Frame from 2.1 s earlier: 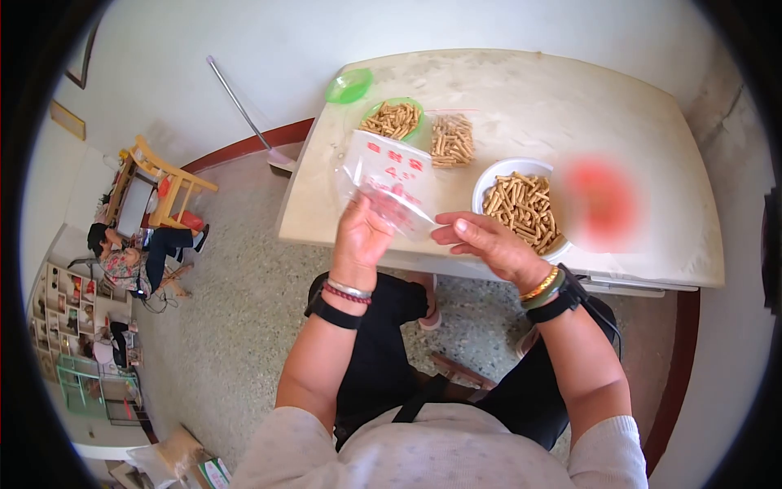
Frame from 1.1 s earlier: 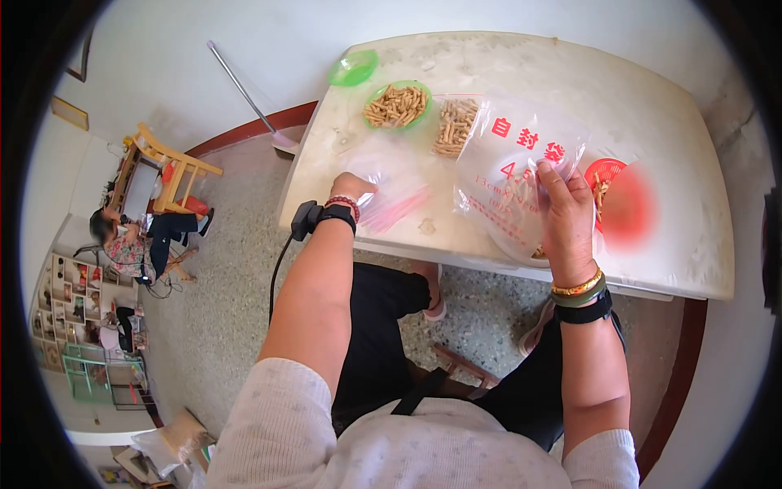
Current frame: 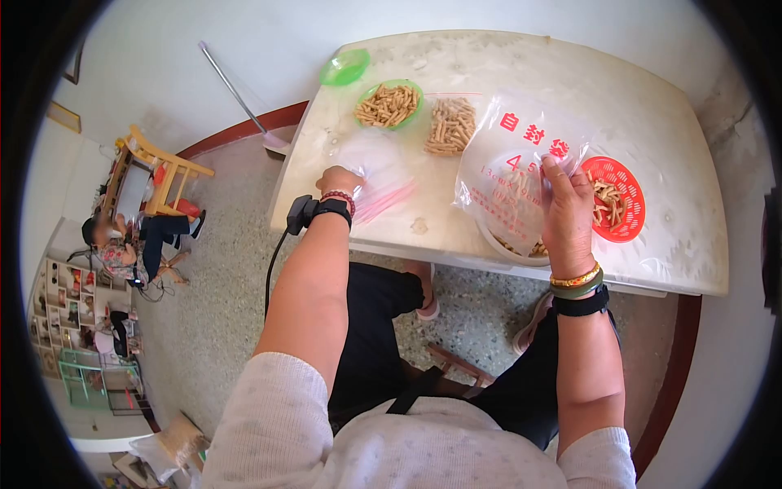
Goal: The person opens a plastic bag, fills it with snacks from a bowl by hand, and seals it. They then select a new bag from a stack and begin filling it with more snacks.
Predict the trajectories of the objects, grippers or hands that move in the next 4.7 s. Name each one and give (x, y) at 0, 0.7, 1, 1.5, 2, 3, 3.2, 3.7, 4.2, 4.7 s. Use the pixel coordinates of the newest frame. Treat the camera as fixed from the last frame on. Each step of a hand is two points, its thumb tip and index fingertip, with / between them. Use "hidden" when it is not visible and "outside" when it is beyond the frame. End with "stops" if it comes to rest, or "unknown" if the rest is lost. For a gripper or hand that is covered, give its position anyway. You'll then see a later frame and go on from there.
clear packaging bag with red print: (520, 166) (515, 167) (512, 169) (475, 186) (427, 292) (393, 257) (393, 258) (385, 256) (373, 183) (381, 182)
stack of clear zip bags: (376, 178) (367, 172) (329, 176) (323, 152) (380, 195) (379, 179) (382, 178) (383, 188) stops
single clear zip bag: hidden hidden hidden hidden hidden hidden (378, 164) (302, 120) (255, 149) (310, 209)
left hand: (362, 183)/(342, 180) (349, 179)/(343, 170) (317, 180)/(312, 165) (309, 164)/(303, 145) (353, 183)/(357, 187) (361, 198)/(370, 158) (362, 192)/(371, 166) (292, 136)/(306, 130) (248, 172)/(257, 158) (269, 207)/(281, 199)
right hand: (551, 156)/(546, 153) (544, 155)/(541, 154) (543, 158)/(538, 156) (505, 183)/(498, 173) (426, 267)/(416, 256) (408, 246)/(406, 241) (409, 245)/(407, 240) (405, 243)/(403, 237) (384, 170)/(389, 177) (420, 197)/(417, 191)

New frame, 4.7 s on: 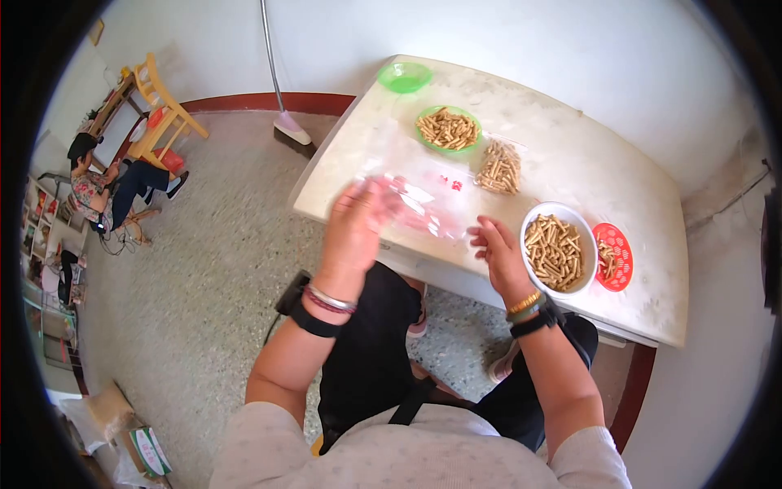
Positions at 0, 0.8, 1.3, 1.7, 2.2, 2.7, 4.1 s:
single clear zip bag: (422, 205) (574, 233) (565, 247) (563, 269) (569, 271) (569, 262) (571, 206)
left hand: (375, 187)/(388, 184) (540, 217)/(542, 223) (523, 233)/(530, 238) (546, 241)/(545, 235) (553, 261)/(558, 249) (567, 220)/(567, 205) (560, 203)/(547, 209)
right hand: (491, 223)/(479, 217) (626, 235)/(620, 239) (611, 233)/(607, 237) (596, 238)/(592, 242) (592, 234)/(588, 234) (598, 226)/(597, 229) (545, 216)/(559, 200)

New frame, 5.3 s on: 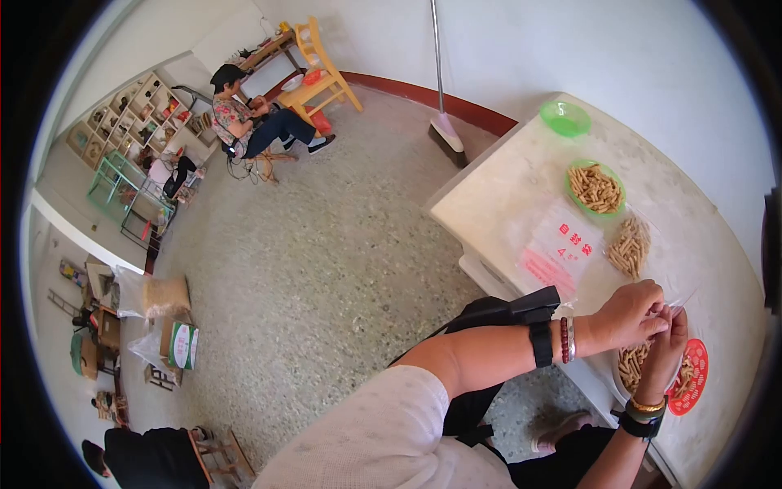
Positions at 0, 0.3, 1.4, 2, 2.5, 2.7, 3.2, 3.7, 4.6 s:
left hand: (658, 326)/(653, 309) (657, 310)/(655, 302) (649, 315)/(645, 312) (644, 317)/(643, 313) (653, 306)/(647, 307) (654, 317)/(651, 314) (653, 309)/(666, 302) stops
right hand: (667, 312)/(663, 310) (662, 312)/(656, 306) (666, 309)/(662, 301) (685, 314)/(683, 309) (676, 312)/(667, 313) (670, 309)/(661, 315) (664, 313)/(664, 297) stops

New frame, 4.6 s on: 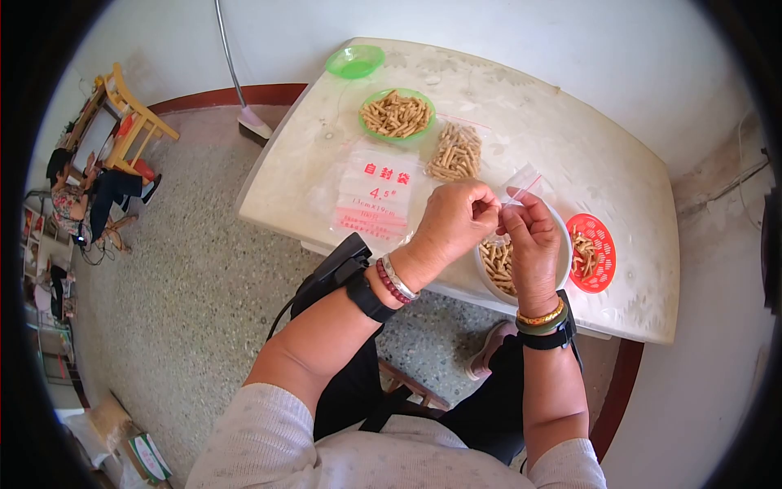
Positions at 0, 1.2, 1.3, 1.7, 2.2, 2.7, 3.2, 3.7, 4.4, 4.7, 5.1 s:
single clear zip bag: (517, 196) (530, 192) (532, 191) (485, 171) (455, 225) (482, 207) (479, 209) (486, 207) (472, 237) (475, 225) (487, 201)
left hand: (494, 207)/(490, 208) (493, 199)/(488, 192) (489, 196)/(485, 191) (466, 176)/(468, 171) (439, 180)/(454, 153) (463, 224)/(469, 219) (467, 235)/(469, 236) (463, 246)/(461, 249) (449, 245)/(455, 248) (462, 236)/(462, 235) (467, 222)/(473, 220)
right hand: (507, 210)/(507, 193) (505, 212)/(511, 211) (502, 212)/(508, 213) (517, 223)/(511, 197) (483, 225)/(484, 221) (496, 222)/(500, 214) (499, 240)/(486, 228) (490, 247)/(477, 219) (484, 262)/(477, 257) (540, 227)/(533, 218) (551, 239)/(549, 236)

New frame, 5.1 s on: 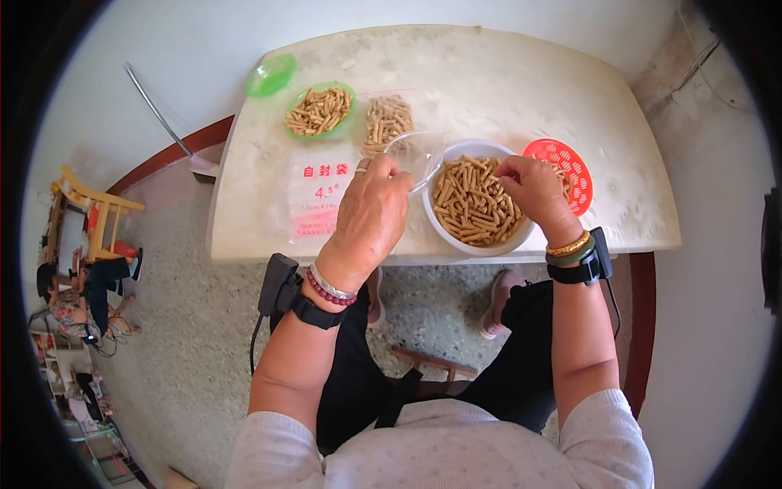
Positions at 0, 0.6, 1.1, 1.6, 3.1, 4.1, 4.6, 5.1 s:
tan snack stick: hidden hidden (472, 156) (450, 142) hidden hidden hidden hidden
right hand: (504, 176)/(501, 173) (451, 178)/(444, 175) (473, 160)/(466, 150) (465, 140)/(468, 135) (481, 183)/(480, 183) (531, 135)/(527, 146) (581, 155)/(588, 156) (500, 175)/(501, 169)

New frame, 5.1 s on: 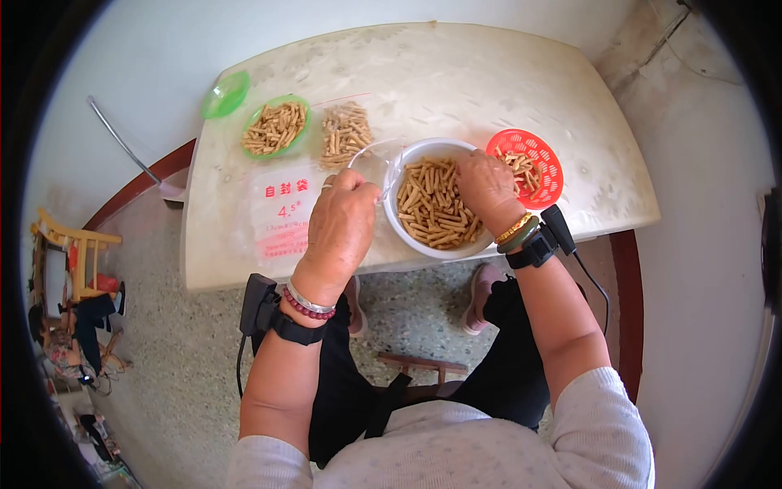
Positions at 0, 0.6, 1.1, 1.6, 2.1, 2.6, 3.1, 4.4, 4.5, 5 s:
tan snack stick: hidden (450, 169) (444, 154) (442, 161) (432, 161) hidden hidden hidden hidden hidden
right hand: (464, 173)/(465, 166) (455, 156)/(440, 159) (449, 161)/(443, 154) (451, 161)/(443, 162) (437, 164)/(438, 152) (428, 138)/(425, 132) (414, 194)/(411, 191) (418, 196)/(409, 168) (417, 194)/(409, 164) (408, 194)/(408, 180)

